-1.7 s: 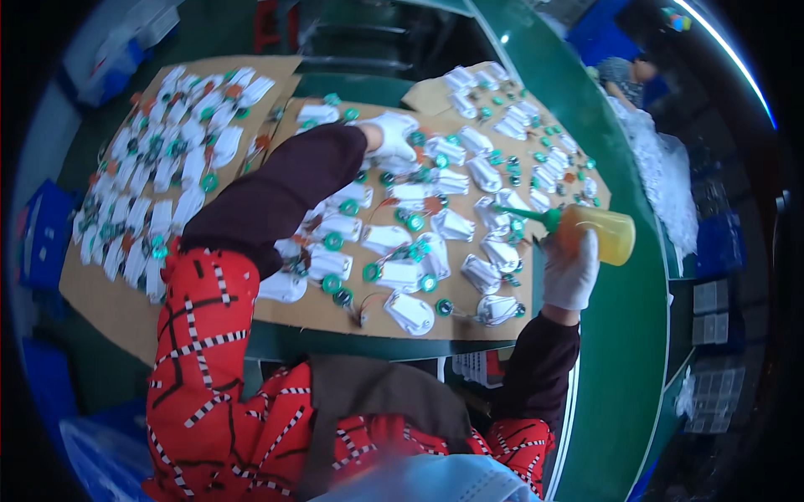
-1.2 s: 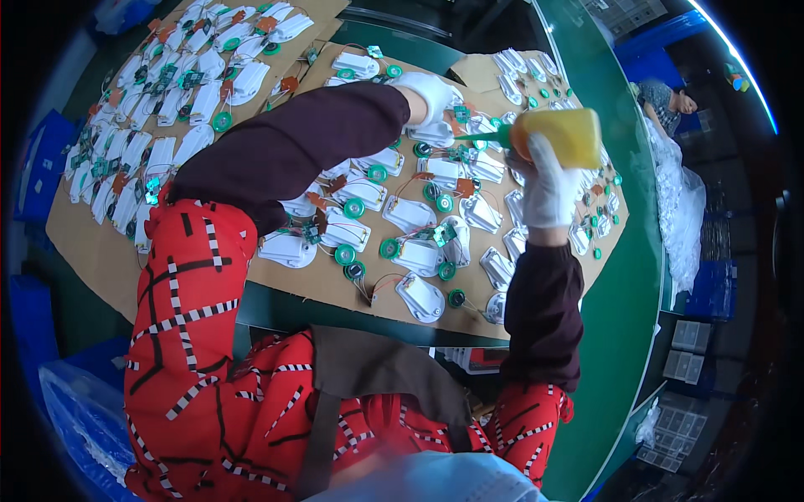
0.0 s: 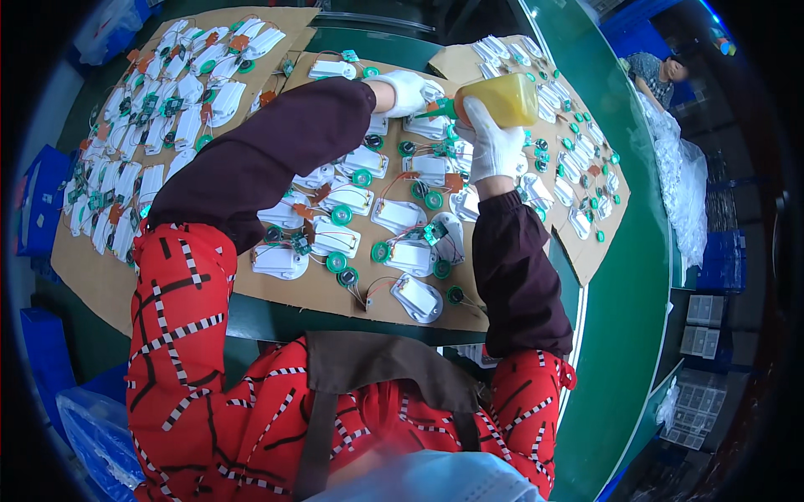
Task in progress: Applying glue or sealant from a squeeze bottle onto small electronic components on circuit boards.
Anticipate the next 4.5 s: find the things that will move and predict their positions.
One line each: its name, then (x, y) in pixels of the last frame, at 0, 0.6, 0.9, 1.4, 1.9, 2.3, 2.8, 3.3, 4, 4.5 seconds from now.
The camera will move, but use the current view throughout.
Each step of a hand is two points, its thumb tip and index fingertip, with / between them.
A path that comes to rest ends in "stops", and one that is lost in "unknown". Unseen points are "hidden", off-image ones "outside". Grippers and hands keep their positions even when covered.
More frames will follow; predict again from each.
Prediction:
left hand: (428, 103)/(430, 100) (419, 106)/(412, 104) (415, 106)/(415, 103) (403, 98)/(405, 95) stops
right hand: (472, 100)/(481, 95) (456, 100)/(473, 92) (460, 103)/(475, 96) (461, 97)/(476, 91) (460, 101)/(478, 94) (463, 108)/(479, 98) (469, 101)/(480, 95) (461, 97)/(476, 91) (464, 109)/(477, 100) (479, 115)/(489, 109)

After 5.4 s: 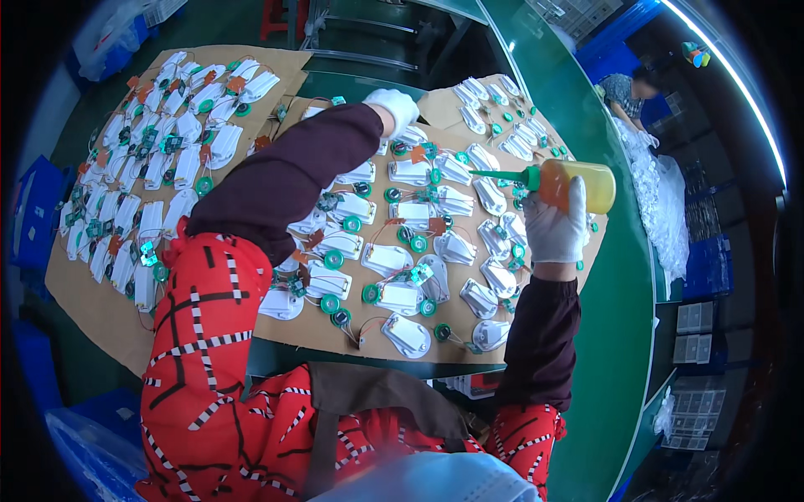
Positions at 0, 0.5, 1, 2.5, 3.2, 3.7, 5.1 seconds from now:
yellow glue squeeze bottle with green nozzle: (574, 186) (552, 172) (499, 129) (461, 116) (466, 112) (459, 111) (475, 123)
right hand: (580, 182)/(556, 167) (552, 167)/(534, 157) (480, 124)/(489, 119) (434, 116)/(451, 110) (444, 108)/(461, 106) (435, 109)/(453, 105) (454, 119)/(467, 116)

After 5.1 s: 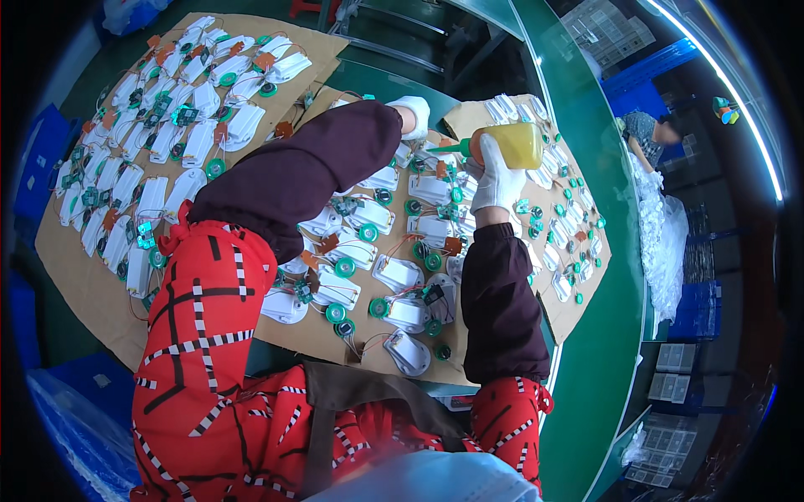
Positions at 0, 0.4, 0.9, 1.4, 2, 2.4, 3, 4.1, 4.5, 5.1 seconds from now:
yellow glue squeeze bottle with green nozzle: (506, 146) (499, 139) (488, 133) (638, 178) (585, 394) (555, 369) (550, 366) stops
left hand: (415, 136)/(414, 130) (418, 137)/(413, 129) (417, 139)/(412, 128) (419, 134)/(417, 127) (454, 148)/(462, 140) (443, 413)/(458, 409) (429, 408)/(440, 406) (448, 383)/(458, 373) (442, 299)/(441, 292) (439, 292)/(436, 277)
right hand: (486, 138)/(498, 136) (476, 132)/(489, 130) (460, 132)/(476, 125) (621, 170)/(623, 152) (591, 404)/(590, 372) (562, 373)/(558, 351) (556, 368)/(552, 346) stops

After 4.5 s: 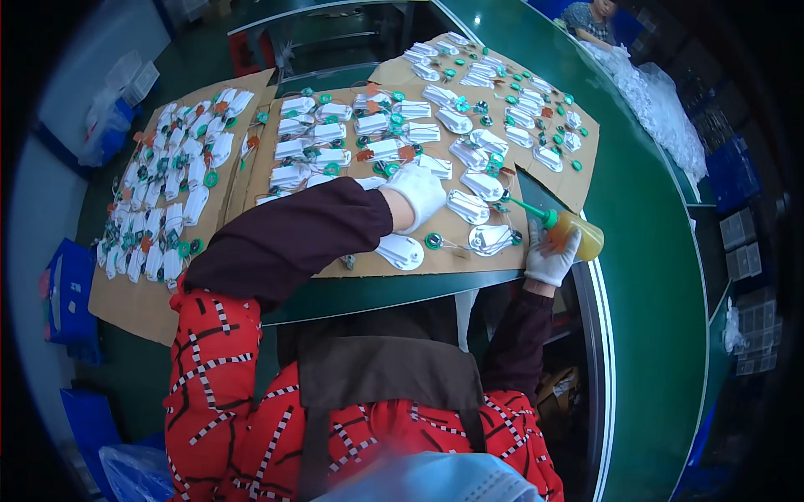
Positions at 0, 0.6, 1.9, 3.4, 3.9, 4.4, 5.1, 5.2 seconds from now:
yellow glue squeeze bottle with green nozzle: (575, 236) (575, 235) (572, 236) (583, 242) (521, 199) (496, 181) (495, 173) (494, 172)
right hand: (579, 232)/(570, 218) (579, 233)/(569, 219) (575, 232)/(566, 216) (585, 240)/(578, 221) (497, 204)/(512, 185) (469, 191)/(481, 174) (465, 186)/(476, 171) (465, 185)/(477, 169)

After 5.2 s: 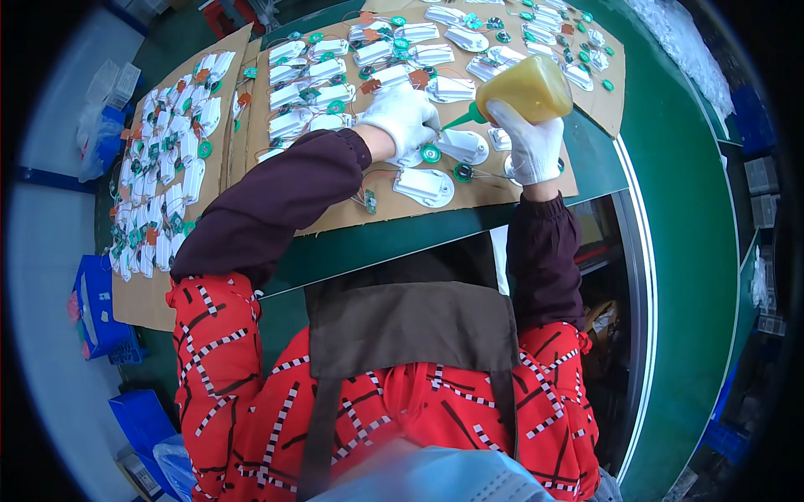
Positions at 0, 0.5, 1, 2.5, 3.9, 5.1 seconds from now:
yellow glue squeeze bottle with green nozzle: (525, 92) (530, 96) (549, 111) (515, 153) (592, 88) (535, 80)
right hand: (493, 107)/(504, 89) (496, 107)/(510, 90) (520, 117)/(536, 95) (473, 167)/(500, 128) (580, 76)/(580, 68) (496, 88)/(529, 65)

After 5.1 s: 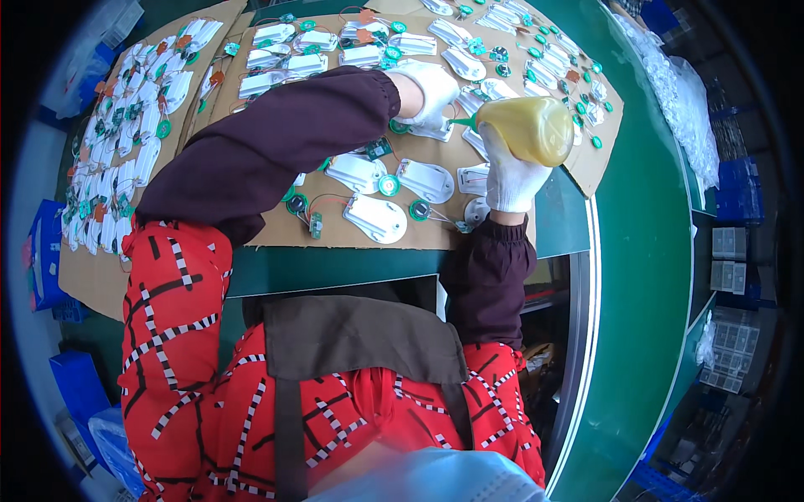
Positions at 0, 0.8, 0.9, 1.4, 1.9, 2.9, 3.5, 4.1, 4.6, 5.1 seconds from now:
yellow glue squeeze bottle with green nozzle: (525, 129) (514, 134) (514, 134) (509, 133) (519, 135) (564, 147) (533, 133) (531, 132) (567, 149) (574, 166)
left hand: (444, 122)/(438, 102) (447, 125)/(425, 110) (447, 126)/(424, 110) (443, 127)/(424, 108) (443, 126)/(426, 107) (441, 125)/(419, 110) (440, 127)/(426, 110) (443, 128)/(422, 111) (436, 125)/(418, 112) (424, 98)/(421, 80)
right hand: (480, 128)/(523, 110) (468, 133)/(506, 112) (469, 134)/(506, 113) (462, 137)/(504, 108) (474, 136)/(513, 112) (527, 128)/(551, 120) (497, 129)/(526, 112) (494, 129)/(525, 112) (528, 126)/(558, 121) (541, 140)/(576, 143)

